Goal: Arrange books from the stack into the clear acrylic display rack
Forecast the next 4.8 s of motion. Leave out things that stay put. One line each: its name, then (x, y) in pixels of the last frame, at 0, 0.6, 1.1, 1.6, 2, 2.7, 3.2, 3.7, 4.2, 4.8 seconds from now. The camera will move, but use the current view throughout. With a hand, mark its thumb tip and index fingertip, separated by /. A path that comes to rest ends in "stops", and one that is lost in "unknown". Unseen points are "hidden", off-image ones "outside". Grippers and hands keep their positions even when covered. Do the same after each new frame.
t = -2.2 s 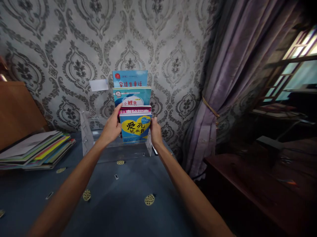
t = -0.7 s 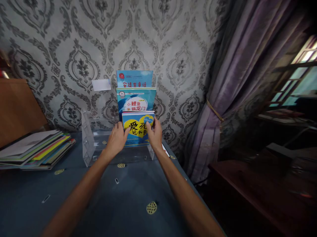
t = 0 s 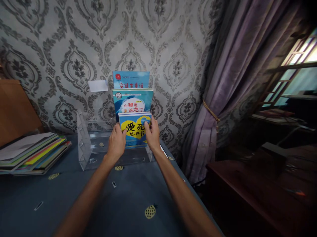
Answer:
left hand: (124, 129)/(122, 127) (123, 129)/(122, 125) (124, 124)/(120, 112) (121, 124)/(120, 118) (122, 128)/(122, 131) (122, 129)/(122, 130) (121, 131)/(121, 120) (120, 131)/(121, 122) (120, 130)/(121, 125) unknown
right hand: (145, 122)/(147, 113) (147, 121)/(148, 112) (146, 120)/(145, 110) (147, 120)/(148, 112) (147, 120)/(146, 119) (148, 120)/(147, 116) (148, 120)/(146, 117) (147, 120)/(145, 118) (148, 120)/(147, 115) (150, 127)/(147, 129)

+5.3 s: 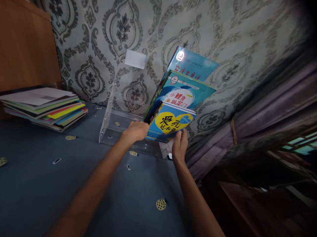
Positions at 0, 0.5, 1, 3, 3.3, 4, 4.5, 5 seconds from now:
left hand: (144, 130)/(145, 132) (144, 131)/(146, 133) (152, 121)/(152, 116) unknown
right hand: (179, 131)/(178, 126) (179, 131)/(179, 126) (188, 124)/(187, 118) (240, 124)/(222, 118) (191, 125)/(176, 123) (100, 174)/(97, 169) stops

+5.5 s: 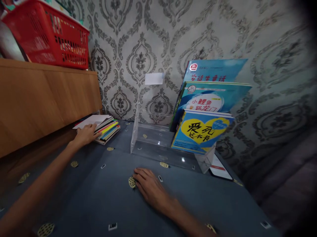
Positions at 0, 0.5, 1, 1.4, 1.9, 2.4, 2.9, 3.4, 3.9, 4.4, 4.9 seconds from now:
white Vatti manual booklet: (91, 122) (91, 122) (89, 125) (93, 135) (123, 183) (133, 185) (160, 192) (159, 189) (162, 191) stops
left hand: (100, 132)/(97, 128) (95, 129)/(95, 128) (96, 132)/(94, 132) (100, 149)/(102, 149) (134, 177)/(132, 183) (120, 170)/(117, 163) (143, 182)/(145, 179) (151, 182)/(157, 175) (152, 182)/(157, 178) (147, 178)/(146, 168) (148, 178)/(146, 169)
right hand: (135, 182)/(131, 178) (135, 183)/(131, 180) (135, 183)/(132, 179) (135, 182)/(131, 179) (147, 174)/(138, 169) (158, 188)/(149, 182) (157, 198)/(147, 188) (162, 189)/(163, 173) (169, 192)/(171, 176) (170, 191)/(172, 177) (151, 190)/(152, 174)

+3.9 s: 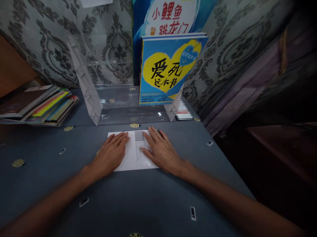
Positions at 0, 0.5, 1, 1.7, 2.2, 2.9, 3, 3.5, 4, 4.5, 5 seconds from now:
left hand: (122, 147)/(129, 140) (117, 145)/(115, 136) (117, 145)/(116, 136) (118, 145)/(116, 137) (109, 136)/(112, 131) (103, 133)/(108, 126) (104, 133)/(108, 126) (106, 135)/(109, 130) (119, 147)/(119, 139) (131, 169)/(138, 159) (126, 160)/(138, 154)
right hand: (141, 148)/(142, 134) (141, 147)/(143, 133) (122, 154)/(122, 138) (163, 162)/(152, 147) (149, 167)/(140, 153) (110, 163)/(101, 160) (110, 172)/(101, 169) (124, 197)/(114, 175) (156, 174)/(149, 157) (157, 168)/(149, 154) (179, 137)/(162, 138)

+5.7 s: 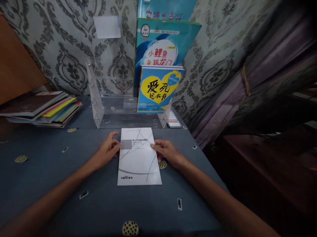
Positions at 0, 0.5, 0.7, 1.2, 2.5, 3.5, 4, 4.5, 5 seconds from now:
left hand: (121, 144)/(121, 136) (125, 149)/(127, 146) (125, 150)/(129, 143) (125, 149)/(126, 146) (124, 150)/(126, 146) (124, 150)/(126, 145) (124, 150)/(126, 145) (127, 148)/(129, 138) (121, 132)/(119, 128)
right hand: (147, 146)/(152, 150) (142, 142)/(139, 140) (115, 150)/(114, 138) (132, 142)/(130, 133) (121, 222)/(115, 191) (131, 184)/(125, 163) (143, 155)/(142, 147) (144, 156)/(141, 153) (144, 155)/(143, 155)

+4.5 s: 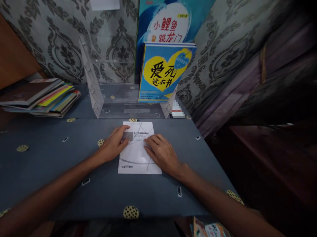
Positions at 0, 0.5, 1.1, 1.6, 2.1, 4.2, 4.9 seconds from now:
white Vatti manual booklet: (139, 147) (139, 147) (139, 147) (141, 147) (141, 139) (160, 85) (160, 95)
left hand: (128, 138)/(130, 129) (122, 122)/(120, 118) (118, 124)/(117, 120) (129, 142)/(134, 140) (128, 133)/(133, 131) (143, 85)/(146, 79) (143, 94)/(141, 95)
right hand: (145, 146)/(143, 144) (146, 146)/(145, 145) (146, 145)/(144, 144) (149, 143)/(147, 132) (156, 132)/(156, 134) (177, 88)/(172, 87) (182, 87)/(178, 89)

